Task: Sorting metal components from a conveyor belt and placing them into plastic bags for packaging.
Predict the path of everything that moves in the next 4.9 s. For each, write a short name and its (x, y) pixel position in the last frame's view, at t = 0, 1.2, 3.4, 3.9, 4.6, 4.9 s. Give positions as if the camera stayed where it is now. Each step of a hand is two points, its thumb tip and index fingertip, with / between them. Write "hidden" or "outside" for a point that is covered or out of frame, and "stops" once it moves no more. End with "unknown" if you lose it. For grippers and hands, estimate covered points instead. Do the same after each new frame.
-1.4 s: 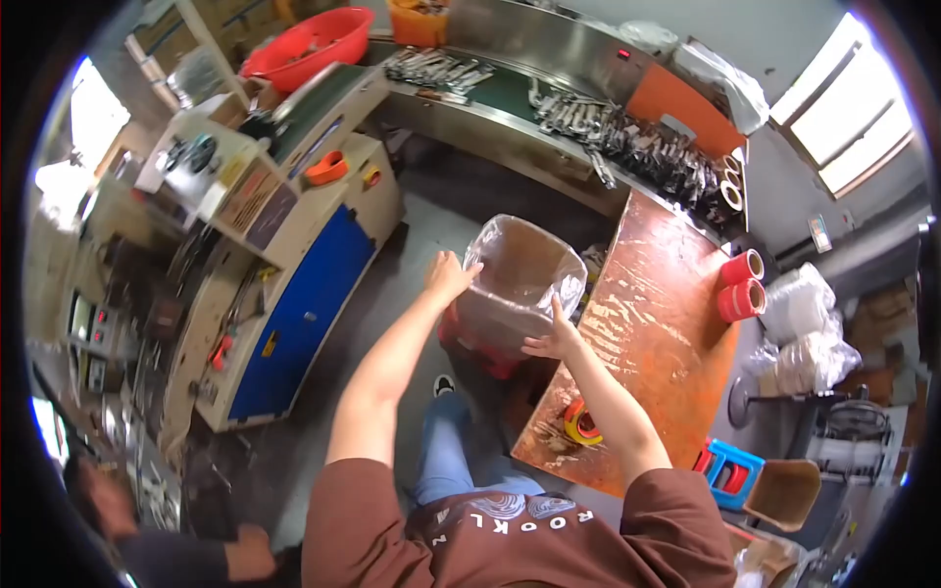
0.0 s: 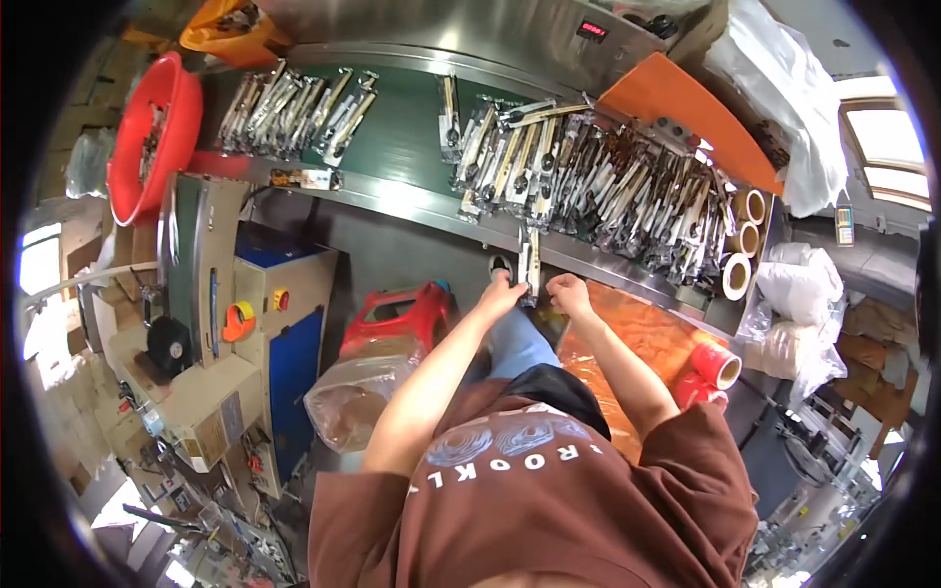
clear packet of chopsticks and spoon: hidden hidden (421, 109) (461, 124) (471, 147) hidden
left hand: (524, 286)/(506, 275) (318, 190)/(319, 172) (406, 127)/(421, 131) (349, 144)/(342, 144) (322, 111)/(306, 110) (303, 120)/(293, 122)
right hand: (548, 287)/(549, 287) (595, 134)/(607, 155) (432, 109)/(436, 121) (465, 127)/(468, 133) (481, 154)/(491, 151) (452, 162)/(457, 164)

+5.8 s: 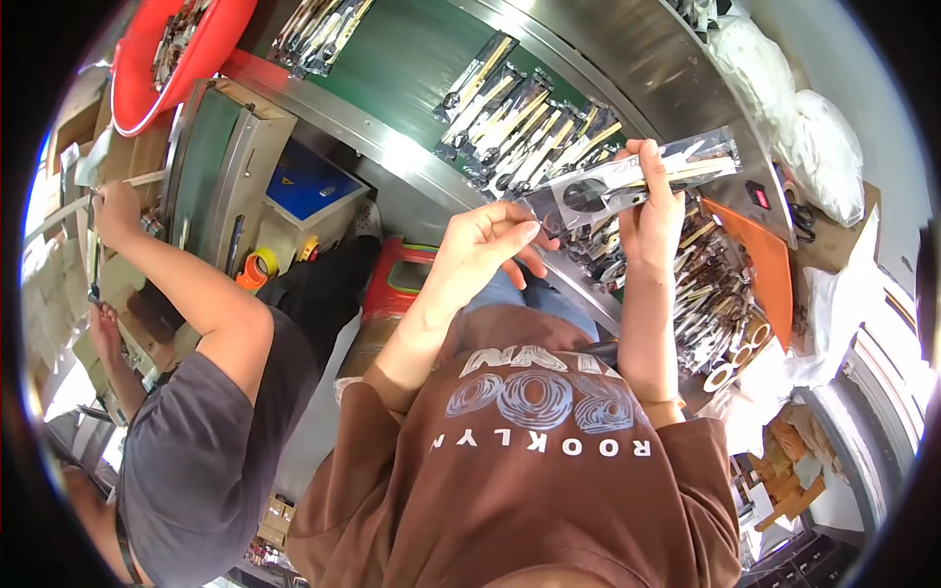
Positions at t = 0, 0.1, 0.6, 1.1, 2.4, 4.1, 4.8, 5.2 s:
clear packet of chopsticks and spoon: (629, 182) (629, 185) (619, 185) (357, 44) hidden hidden hidden hidden
bundle of clear cutlery packets: (529, 132) (529, 132) (529, 132) (529, 132) (557, 168) (693, 183) (624, 163) (613, 211)
left hand: (532, 226)/(539, 225) (528, 232)/(535, 232) (515, 238)/(522, 236) (341, 81)/(328, 73) (522, 110)/(471, 66) (599, 238)/(592, 227) (605, 142)/(561, 107) (622, 220)/(599, 203)
right hand: (651, 145)/(636, 144) (651, 147)/(636, 146) (643, 145)/(629, 144) (518, 220)/(526, 206) (599, 203)/(616, 215) (704, 282)/(706, 261) (630, 168)/(662, 183) (634, 194)/(616, 192)

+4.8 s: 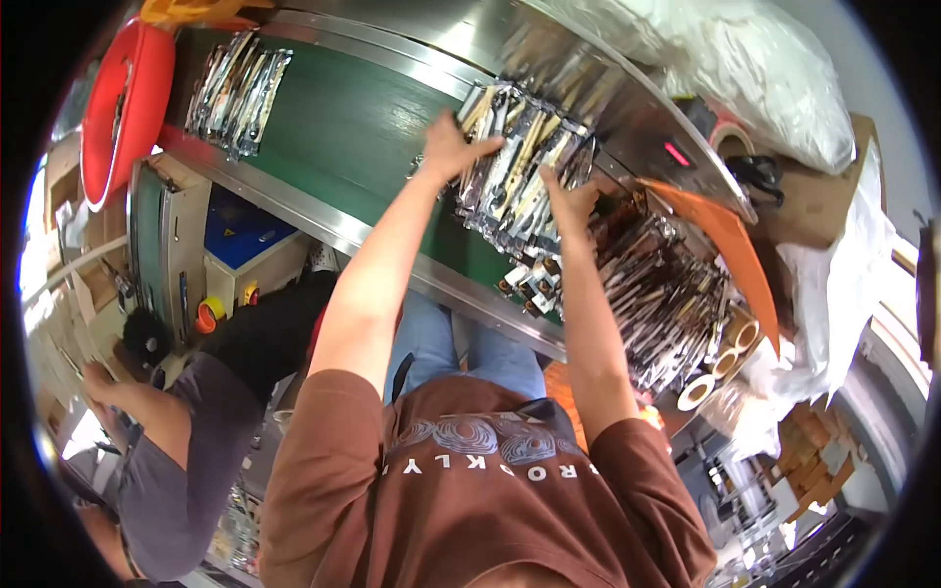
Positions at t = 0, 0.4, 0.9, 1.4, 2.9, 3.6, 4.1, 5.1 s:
bundle of clear cutlery packets: (518, 165) (517, 222) (281, 468) (321, 415) hidden hidden hidden hidden
bundle of black-orange cutlery packets: (610, 265) (610, 265) (610, 265) (610, 265) (502, 218) (536, 224) (430, 173) (430, 173)
left hand: (499, 144)/(453, 117) (525, 232)/(513, 215) (333, 435)/(324, 434) (319, 398)/(307, 405) (470, 200)/(448, 156) (530, 249)/(527, 222) (478, 196)/(443, 160) (541, 234)/(538, 239)
right hand: (541, 169)/(594, 180) (555, 198)/(542, 198) (304, 453)/(280, 422) (334, 435)/(324, 413) (564, 240)/(617, 243) (542, 245)/(569, 240) (626, 273)/(643, 269) (542, 283)/(535, 289)

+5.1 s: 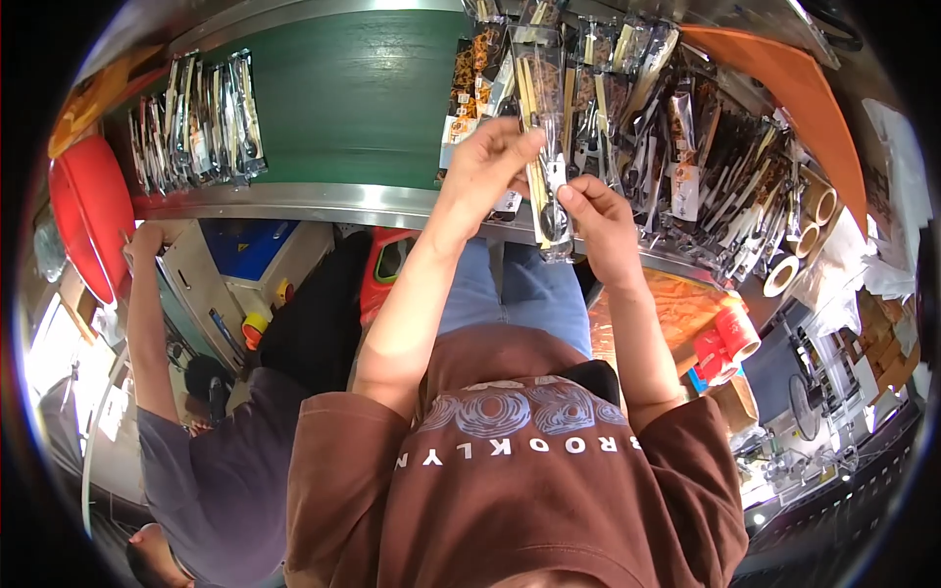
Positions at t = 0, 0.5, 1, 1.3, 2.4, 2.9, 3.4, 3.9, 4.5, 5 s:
bundle of black-orange cutlery packets: (588, 103) (588, 103) (588, 103) (588, 103) (588, 103) (397, 90) (406, 87) (442, 47) (343, 285) (407, 373)
clear packet of chopsticks and spoon: (544, 144) (501, 120) (50, 240) hidden hidden hidden hidden hidden hidden hidden
left hand: (532, 131)/(535, 137) (493, 127)/(501, 134) unknown
right hand: (561, 190)/(555, 199) (559, 175)/(552, 178) (546, 106)/(539, 110) (454, 125)/(457, 124) (669, 132)/(670, 136) (488, 106)/(548, 112) (415, 80)/(481, 74) (479, 7)/(498, 21) (347, 279)/(344, 245) (382, 375)/(388, 359)

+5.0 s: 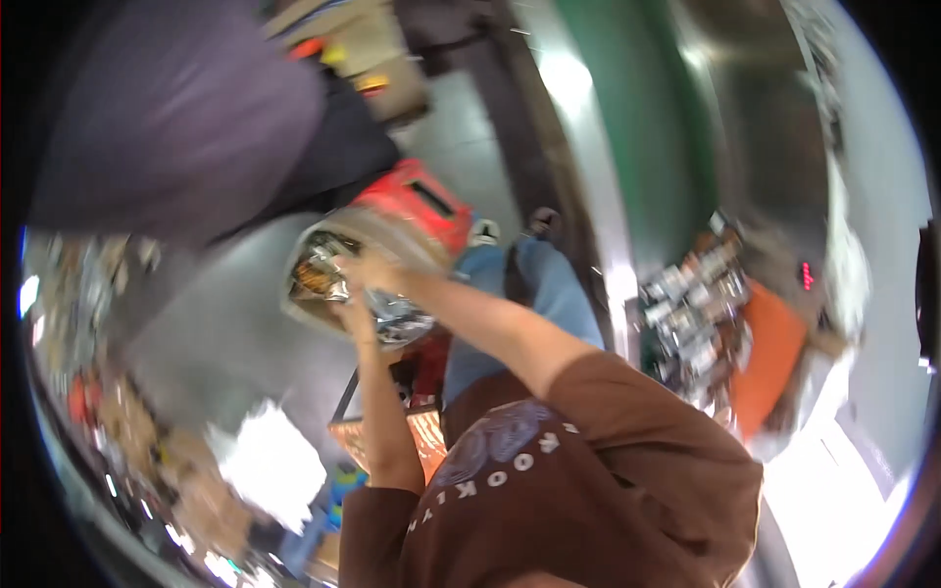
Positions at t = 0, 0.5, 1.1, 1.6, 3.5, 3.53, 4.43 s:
bundle of black-orange cutlery packets: (357, 290) (335, 296) hidden hidden hidden hidden hidden
black-orange printed cutlery packet: hidden hidden (656, 264) (657, 258) (659, 187) (655, 183) hidden
bundle of wrapped chopsticks and spoons: (691, 301) (691, 301) (670, 285) (688, 255) (675, 267) (675, 267) (668, 278)
left hand: (357, 279)/(336, 283) (345, 279)/(310, 287) (638, 303)/(624, 289) (662, 258)/(651, 248) (657, 186)/(658, 172) (653, 187)/(656, 171) (664, 278)/(660, 230)
right hand: (334, 263)/(343, 258) (583, 249)/(583, 240) (684, 305)/(693, 333) (696, 287)/(718, 298) (702, 306)/(703, 317) (697, 305)/(700, 321) (676, 284)/(672, 305)

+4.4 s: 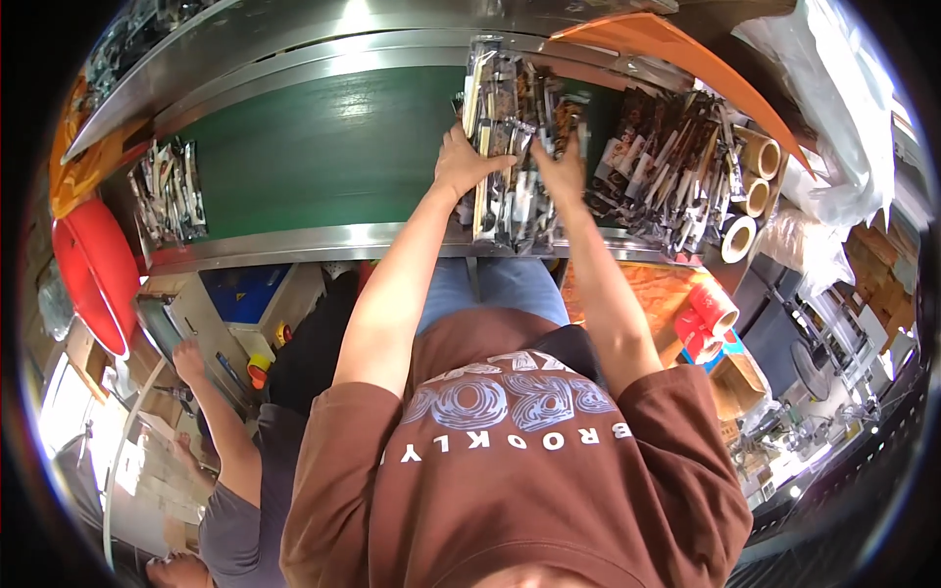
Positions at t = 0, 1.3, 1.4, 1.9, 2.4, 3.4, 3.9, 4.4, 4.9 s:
bundle of wrapped chopsticks and spoons: (518, 147) (397, 271) (374, 320) (379, 415) (401, 456) (401, 408) (402, 424) (396, 413) (396, 413)
left hand: (505, 164)/(454, 128) (370, 300)/(349, 243) (348, 352)/(328, 292) (371, 431)/(361, 393) (409, 455)/(400, 435) (384, 389)/(380, 386) (385, 419)/(404, 426) (391, 384)/(415, 405) (389, 425)/(395, 419)
right hand: (531, 141)/(572, 137) (393, 219)/(395, 210) (358, 275)/(367, 251) (346, 410)/(355, 375) (394, 465)/(392, 441) (409, 408)/(421, 414) (374, 430)/(380, 430) (378, 448)/(381, 449) (355, 478)/(355, 478)

